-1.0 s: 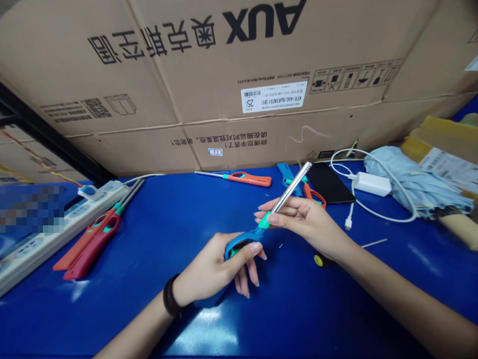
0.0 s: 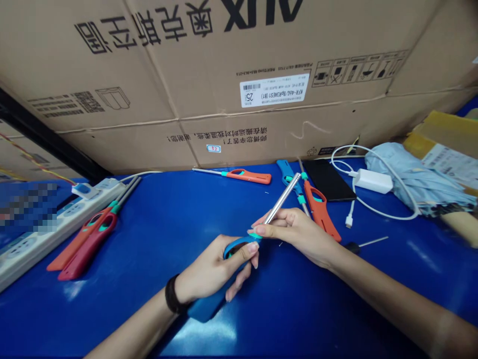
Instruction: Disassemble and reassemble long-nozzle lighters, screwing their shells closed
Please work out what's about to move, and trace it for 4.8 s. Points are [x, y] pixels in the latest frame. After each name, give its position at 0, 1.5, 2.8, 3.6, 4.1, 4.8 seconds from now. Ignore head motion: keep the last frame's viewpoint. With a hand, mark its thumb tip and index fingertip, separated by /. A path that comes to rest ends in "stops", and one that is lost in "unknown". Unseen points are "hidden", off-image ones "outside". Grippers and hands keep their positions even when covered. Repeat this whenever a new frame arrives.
blue long-nozzle lighter: [240, 251] [250, 233] [264, 223] [246, 229] [248, 228] [257, 218]
left hand: [262, 244]/[257, 268] [243, 222]/[245, 263] [265, 245]/[265, 258] [238, 202]/[246, 204] [247, 202]/[252, 206] [242, 192]/[268, 199]
right hand: [256, 231]/[251, 227] [271, 191]/[260, 200] [278, 184]/[260, 185] [231, 236]/[235, 245] [232, 237]/[242, 243] [239, 224]/[243, 229]

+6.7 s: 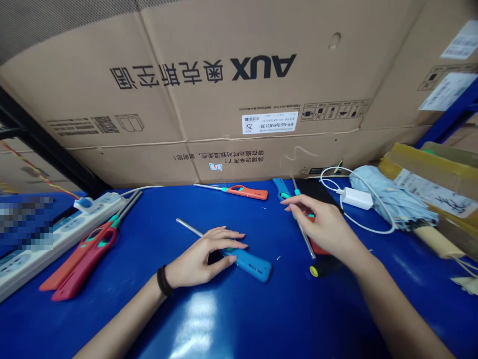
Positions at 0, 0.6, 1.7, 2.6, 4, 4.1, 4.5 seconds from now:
blue long-nozzle lighter: [235, 256] [229, 272] [231, 277] [231, 277] [218, 265] stops
black and yellow screwdriver: [327, 267] [327, 267] [340, 271] [323, 279] [294, 210] [294, 211] [293, 215]
small silver screw: [279, 257] [279, 257] [247, 271] hidden [269, 255] stops
left hand: [234, 258]/[249, 247] [236, 267]/[244, 270] [251, 272]/[246, 275] [256, 301]/[252, 309] [281, 284]/[269, 253] [277, 281]/[269, 254] [271, 274]/[272, 258]
right hand: [290, 207]/[280, 206] [298, 245]/[293, 248] [336, 280]/[329, 269] [317, 286]/[315, 277] [290, 214]/[296, 201] [291, 217]/[298, 201] [288, 225]/[297, 205]

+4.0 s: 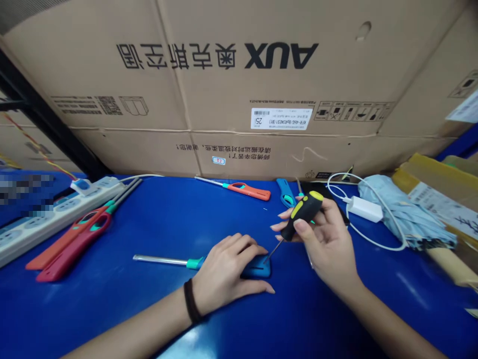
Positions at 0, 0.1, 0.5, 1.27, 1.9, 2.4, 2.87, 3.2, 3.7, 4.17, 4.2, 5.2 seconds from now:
blue long-nozzle lighter: [209, 264] [206, 263] [207, 263] [206, 265] [214, 270] stops
black and yellow screwdriver: [300, 215] [300, 215] [298, 219] [296, 223] [311, 235] [310, 237] [321, 240] [326, 239] [328, 243] [332, 244] [332, 244] hidden
left hand: [275, 293]/[265, 257] [271, 289]/[266, 258] [265, 281]/[267, 263] [267, 284]/[269, 262] [278, 303]/[281, 277] [279, 307]/[282, 281] [280, 309]/[284, 282] stops
right hand: [294, 218]/[301, 205] [294, 222]/[303, 206] [291, 230]/[303, 210] [286, 233]/[292, 220] [339, 219]/[297, 234] [334, 218]/[298, 228] [348, 202]/[301, 234] [343, 207]/[307, 230] [345, 205]/[312, 241] [345, 204]/[310, 244] [340, 205]/[306, 244] [317, 258]/[291, 235]

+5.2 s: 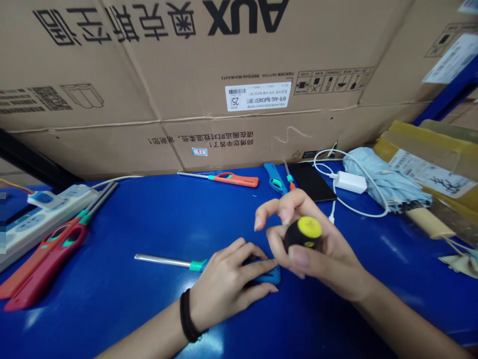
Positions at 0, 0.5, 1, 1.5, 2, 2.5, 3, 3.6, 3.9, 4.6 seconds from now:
black and yellow screwdriver: [302, 236] [289, 228] [286, 247] [296, 224] [291, 224] [281, 228] [297, 217] [289, 217] [293, 223] [290, 241]
left hand: [277, 289]/[278, 267] [276, 291]/[278, 268] [273, 282]/[271, 266] [271, 282]/[273, 260] [269, 280]/[272, 258] stops
right hand: [302, 242]/[274, 221] [305, 208]/[262, 218] [288, 258]/[273, 235] [304, 213]/[278, 215] [306, 204]/[268, 220] [297, 216]/[268, 214] [289, 218]/[285, 204] [309, 198]/[274, 207] [303, 214]/[278, 212] [292, 251]/[281, 226]

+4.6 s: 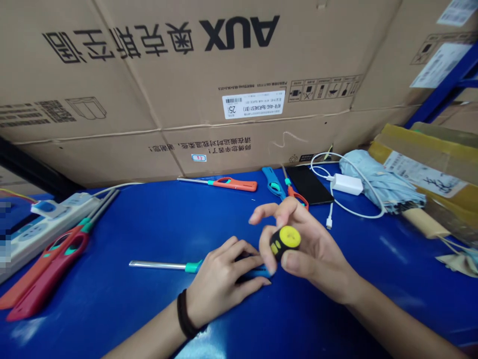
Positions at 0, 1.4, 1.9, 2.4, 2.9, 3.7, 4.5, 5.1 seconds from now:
blue long-nozzle lighter: [205, 267] [202, 267] [202, 266] [202, 266] [202, 267] [202, 266] [202, 266] [218, 263]
black and yellow screwdriver: [285, 243] [279, 233] [292, 222] [288, 236] [273, 245] [280, 247] [290, 229] [304, 211]
left hand: [268, 281]/[269, 262] [267, 282]/[270, 260] [267, 283]/[271, 260] [266, 281]/[269, 261] [266, 276]/[261, 265] [265, 277]/[265, 265] [266, 278]/[269, 257] [226, 282]/[234, 250]
right hand: [286, 253]/[276, 229] [291, 225]/[269, 220] [297, 217]/[287, 213] [290, 244]/[284, 225] [270, 262]/[268, 238] [271, 266]/[279, 238] [274, 232]/[301, 219] [290, 202]/[307, 204]

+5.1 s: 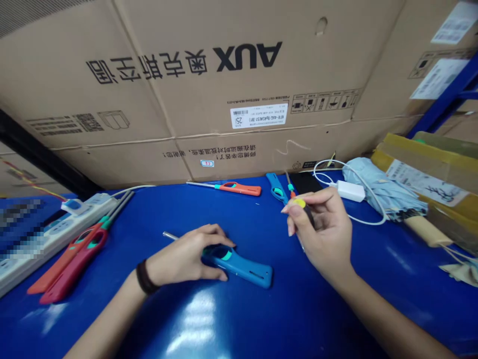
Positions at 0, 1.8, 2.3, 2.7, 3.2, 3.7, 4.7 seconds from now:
blue long-nozzle lighter: [224, 258] [91, 262] [86, 257] stops
black and yellow screwdriver: [302, 213] [264, 259] [262, 264] [260, 263] [319, 208] hidden hidden
orange long-nozzle lighter: [232, 186] [232, 186] [232, 186] [240, 194] [286, 239] [297, 233] [309, 225]
left hand: [230, 279]/[237, 250] [117, 234]/[94, 223] [186, 213]/[183, 202] [252, 194]/[247, 190] [294, 231]/[292, 218] [281, 194]/[285, 198] [280, 190]/[290, 200]
right hand: [288, 205]/[305, 208] [245, 261]/[242, 258] [244, 267]/[241, 266] [244, 267]/[243, 267] [304, 207]/[308, 201] [281, 231]/[297, 209] [298, 228]/[305, 224]

